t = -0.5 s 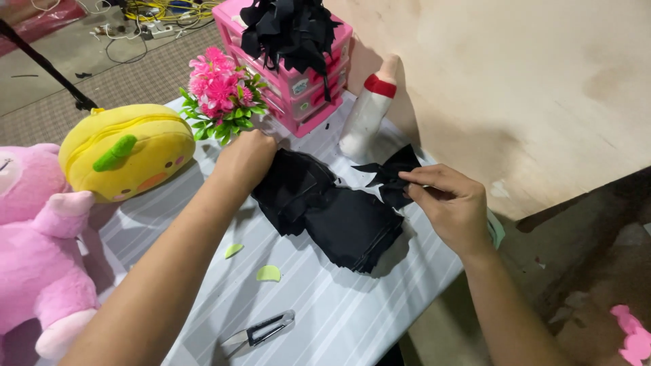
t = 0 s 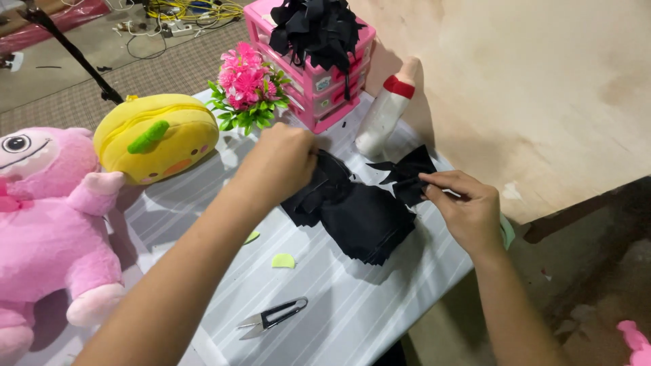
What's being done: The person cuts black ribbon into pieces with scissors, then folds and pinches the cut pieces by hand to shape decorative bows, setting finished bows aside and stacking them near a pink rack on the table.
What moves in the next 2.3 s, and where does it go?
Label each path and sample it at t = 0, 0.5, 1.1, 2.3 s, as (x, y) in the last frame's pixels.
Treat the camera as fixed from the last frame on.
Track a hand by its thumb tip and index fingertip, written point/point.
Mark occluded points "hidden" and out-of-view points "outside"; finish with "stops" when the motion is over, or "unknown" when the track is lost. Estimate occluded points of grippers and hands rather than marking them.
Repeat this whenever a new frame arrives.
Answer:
small bunch of black fabric pieces: (409, 175) (412, 175) (404, 176) (346, 220)
left hand: (310, 156)/(310, 159) (382, 159)/(388, 161) (351, 174)/(361, 166) (190, 271)/(202, 223)
right hand: (426, 187)/(422, 174) (433, 162)/(425, 149) (414, 165)/(414, 148) (142, 274)/(153, 196)

